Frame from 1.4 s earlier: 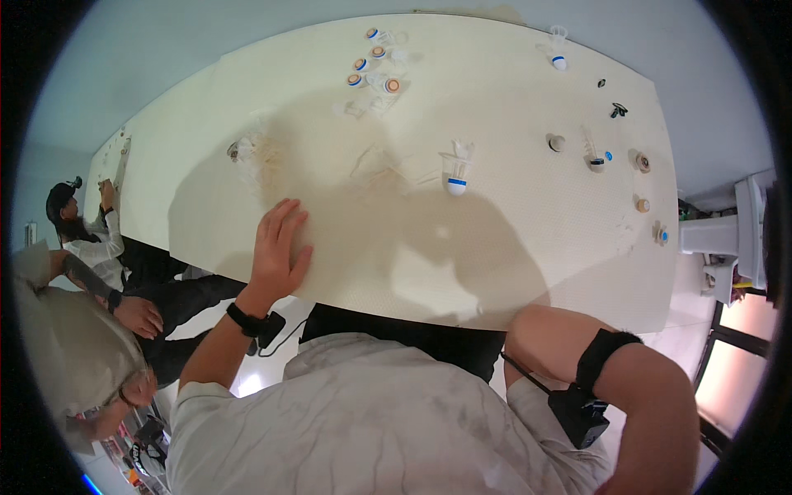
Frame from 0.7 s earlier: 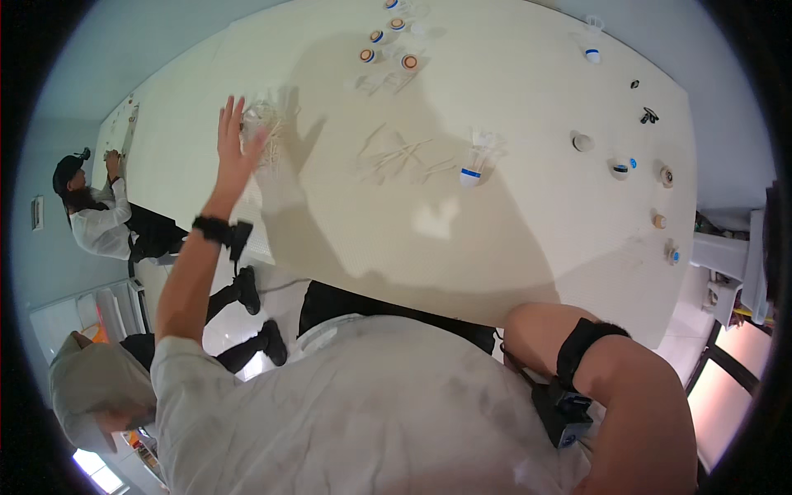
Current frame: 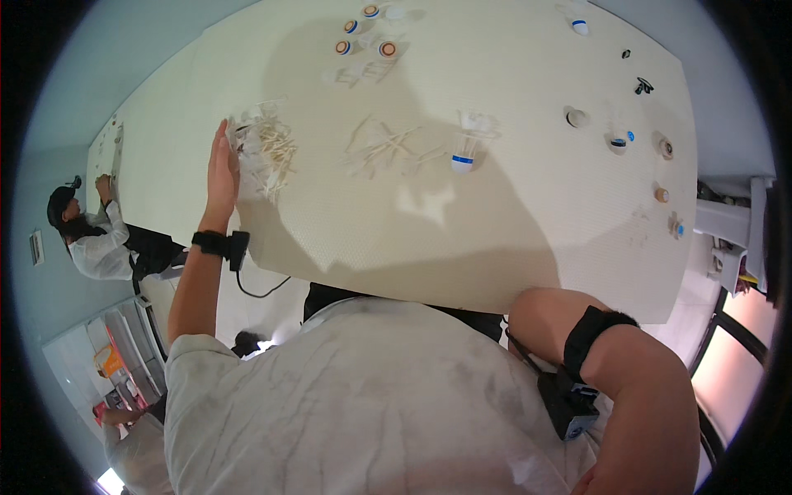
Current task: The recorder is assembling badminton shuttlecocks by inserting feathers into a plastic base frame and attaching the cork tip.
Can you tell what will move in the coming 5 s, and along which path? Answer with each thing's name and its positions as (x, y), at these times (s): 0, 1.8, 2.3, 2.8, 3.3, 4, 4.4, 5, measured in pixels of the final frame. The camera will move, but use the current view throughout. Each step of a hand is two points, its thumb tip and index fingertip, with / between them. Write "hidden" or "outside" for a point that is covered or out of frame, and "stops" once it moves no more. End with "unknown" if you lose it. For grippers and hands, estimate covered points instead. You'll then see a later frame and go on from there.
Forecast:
pile of pale feather sticks: (266, 151) (322, 148) stops
left hand: (222, 131)/(230, 113) (266, 214)/(277, 176) (265, 224)/(281, 191) (264, 224)/(277, 189) (261, 224)/(273, 190) (263, 222)/(278, 186) (263, 225)/(276, 189) (266, 218)/(280, 182)

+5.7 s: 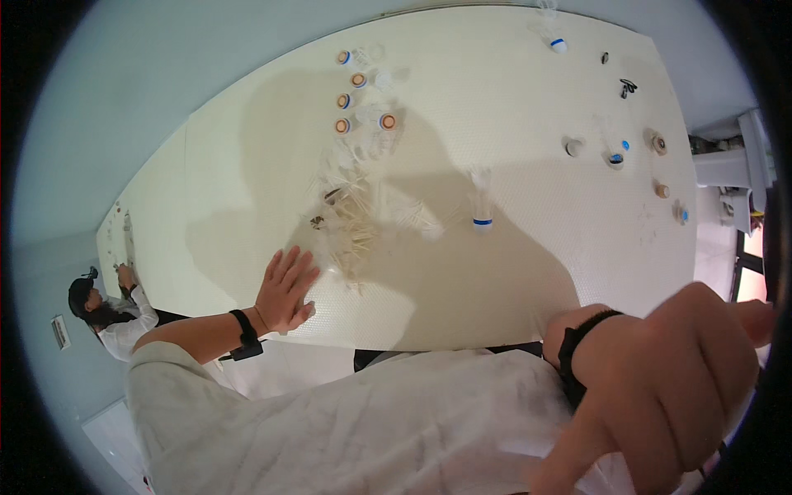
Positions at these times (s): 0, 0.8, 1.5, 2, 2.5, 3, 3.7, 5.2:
white plastic shuttlecock frame: (354, 153) (354, 153) (354, 153) hidden hidden hidden hidden (367, 139)
left hand: (309, 300)/(316, 265) (310, 302)/(318, 265) (310, 301)/(316, 266) (309, 299)/(316, 263) (311, 296)/(316, 258) (302, 272)/(297, 241) (340, 175)/(318, 140) (371, 166)/(362, 128)

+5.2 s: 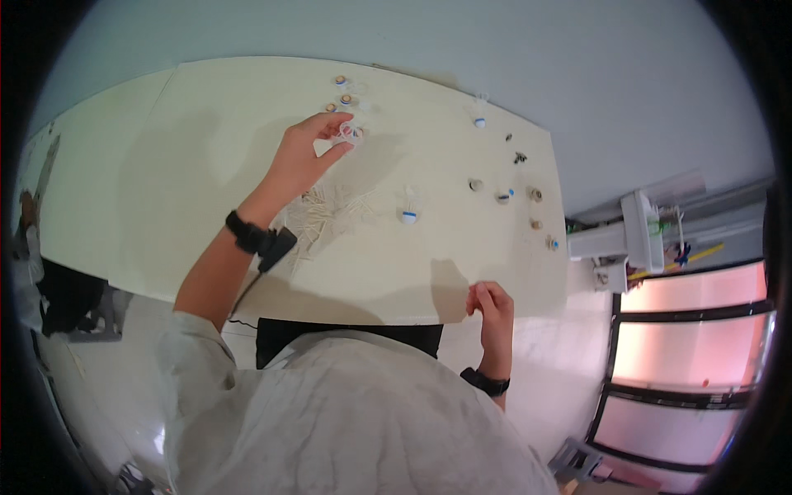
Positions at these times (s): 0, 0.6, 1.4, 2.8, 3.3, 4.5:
partly assembled shuttlecock: (410, 207) (404, 199) (374, 115) (404, 142) stops
white plastic shuttlecock frame: (346, 132) (343, 89) (344, 66) (338, 92) (348, 72) (351, 57)
white plastic shuttlecock frame: (349, 143) (349, 143) hidden (347, 143) (369, 105) hidden
cork tip with blue band: (327, 121) (327, 121) (327, 121) (334, 123) (344, 114) (338, 104)
left hand: (345, 150)/(351, 122) (299, 180)/(351, 133) (362, 137)/(360, 108) (338, 128)/(334, 119) (341, 123)/(342, 109) (338, 114)/(333, 94)
right hand: (482, 279)/(473, 283) (412, 199)/(419, 193) (387, 135)/(391, 112) (357, 164)/(354, 132) (379, 127)/(378, 100) (384, 150)/(382, 125)

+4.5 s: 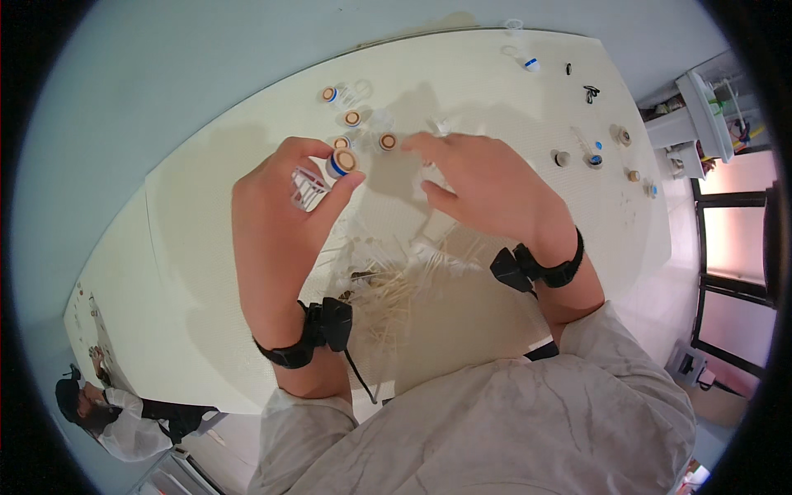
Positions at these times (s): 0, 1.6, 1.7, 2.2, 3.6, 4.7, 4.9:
white plastic shuttlecock frame: (311, 187) (302, 171) (306, 172) (371, 188) (366, 196) (339, 202) (341, 202)
white plastic shuttlecock frame: hidden (304, 169) (308, 170) (382, 183) (381, 194) (356, 201) (357, 200)
white plastic shuttlecock frame: hidden (390, 143) (389, 142) (382, 174) (373, 189) (346, 197) (346, 195)
white plastic shuttlecock frame: (514, 53) (514, 53) (514, 53) (514, 53) hidden (395, 122) (394, 118)
cork tip with blue band: (342, 162) (376, 191) stops
cork tip with blue band: (531, 64) (531, 64) (531, 64) (531, 64) (511, 77) hidden hidden
left hand: (351, 176)/(325, 149) (344, 162)/(316, 146) (344, 166)/(317, 147) (407, 185)/(387, 139) (406, 184)/(386, 168) (387, 191)/(366, 177) (386, 190)/(364, 176)
right hand: (437, 179)/(417, 145) (395, 143)/(384, 134) (395, 142)/(386, 133) (389, 155)/(388, 151) (501, 81)/(503, 58) (382, 137)/(368, 105) (383, 137)/(367, 97)

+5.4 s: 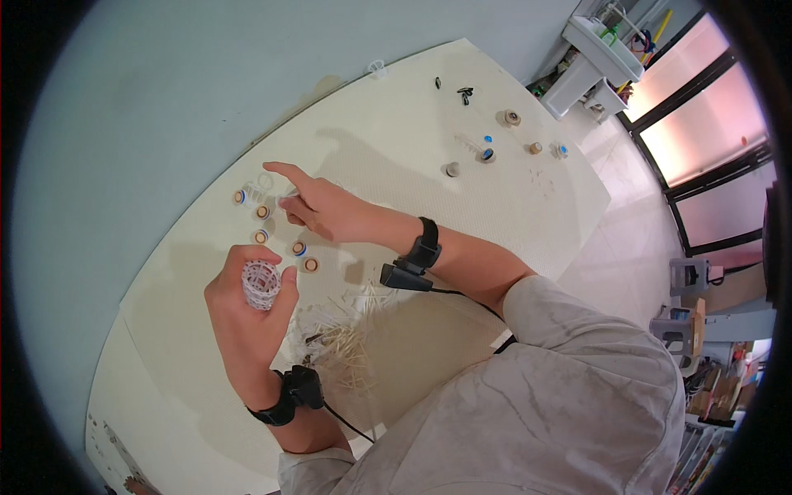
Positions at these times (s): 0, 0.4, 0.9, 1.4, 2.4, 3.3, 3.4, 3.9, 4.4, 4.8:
white plastic shuttlecock frame: (260, 286) (262, 286) (263, 287) (256, 289) (283, 292) (281, 291) (293, 291) (311, 298) (388, 321) (448, 386)
white plastic shuttlecock frame: (260, 283) (262, 284) (264, 284) (257, 285) (283, 287) (281, 287) (294, 286) (313, 295) (392, 318) (373, 313)
white plastic shuttlecock frame: (261, 280) (263, 280) (266, 281) (258, 282) (285, 283) (282, 282) (294, 282) (315, 291) (395, 316) (376, 310)
white plastic shuttlecock frame: (288, 200) (289, 222) (365, 93) (374, 71) (242, 381) (289, 364) (303, 333) (238, 348) (356, 341) (331, 338)
white plastic shuttlecock frame: (376, 68) (376, 68) (373, 69) (370, 69) (294, 256) (292, 261) (308, 262) (330, 277) (416, 302) (395, 296)
left hand: (286, 266)/(269, 262) (287, 265)/(271, 262) (283, 267)/(262, 261) (275, 262)/(250, 261) (320, 291)/(287, 257) (321, 285)/(276, 255) (336, 291)/(287, 254) (348, 301)/(306, 255) (416, 337)/(384, 297) (462, 408)/(441, 355)
right hand: (286, 208)/(270, 166) (290, 234)/(276, 218) (357, 92)/(357, 81) (362, 66)/(375, 55) (348, 345)/(297, 292) (404, 323)/(314, 265) (420, 291)/(329, 240) (332, 312)/(270, 261) (401, 279)/(277, 255) (314, 233)/(287, 220)

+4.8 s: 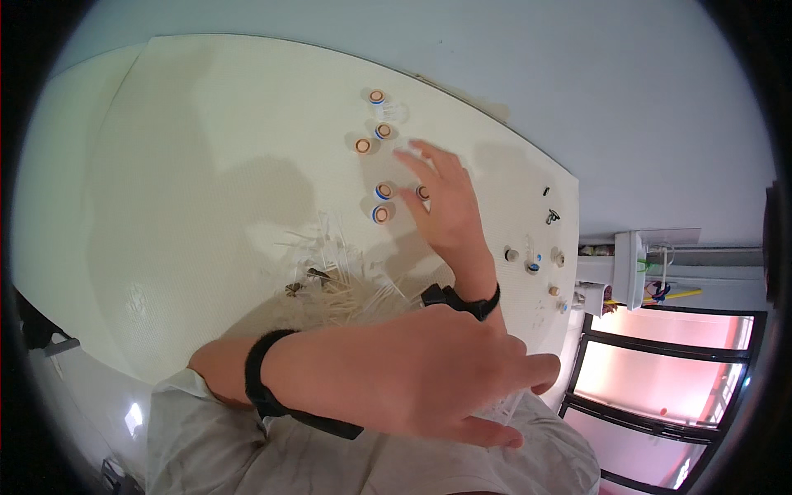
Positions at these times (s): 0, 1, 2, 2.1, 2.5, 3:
white plastic shuttlecock frame: (501, 407) (470, 269) (465, 261) (474, 269) (490, 328) (475, 287)
white plastic shuttlecock frame: (482, 310) (477, 266) (471, 258) (481, 266) (498, 328) (483, 285)
white plastic shuttlecock frame: (487, 309) (483, 263) (476, 255) (487, 262) (504, 326) (489, 283)
white plastic shuttlecock frame: (496, 309) (491, 260) (486, 249) (497, 257) (516, 325) (500, 278)
white plastic shuttlecock frame: (491, 309) (487, 262) (482, 251) (492, 259) (511, 325) (494, 280)
white plastic shuttlecock frame: (407, 146) (551, 261) (503, 247) (512, 255) (527, 323) (510, 276)
white plastic shuttlecock frame: (391, 114) (391, 114) (391, 114) (391, 114) (391, 114) (463, 114)
left hand: (504, 430)/(511, 379) (510, 300)/(510, 239) (530, 284)/(529, 226) (527, 297)/(528, 239) (523, 356)/(530, 301) (515, 313)/(517, 259)
right hand: (403, 187)/(399, 155) (536, 275)/(566, 232) (554, 321)/(506, 259) (575, 307)/(528, 253) (412, 152)/(411, 126) (464, 141)/(482, 113)

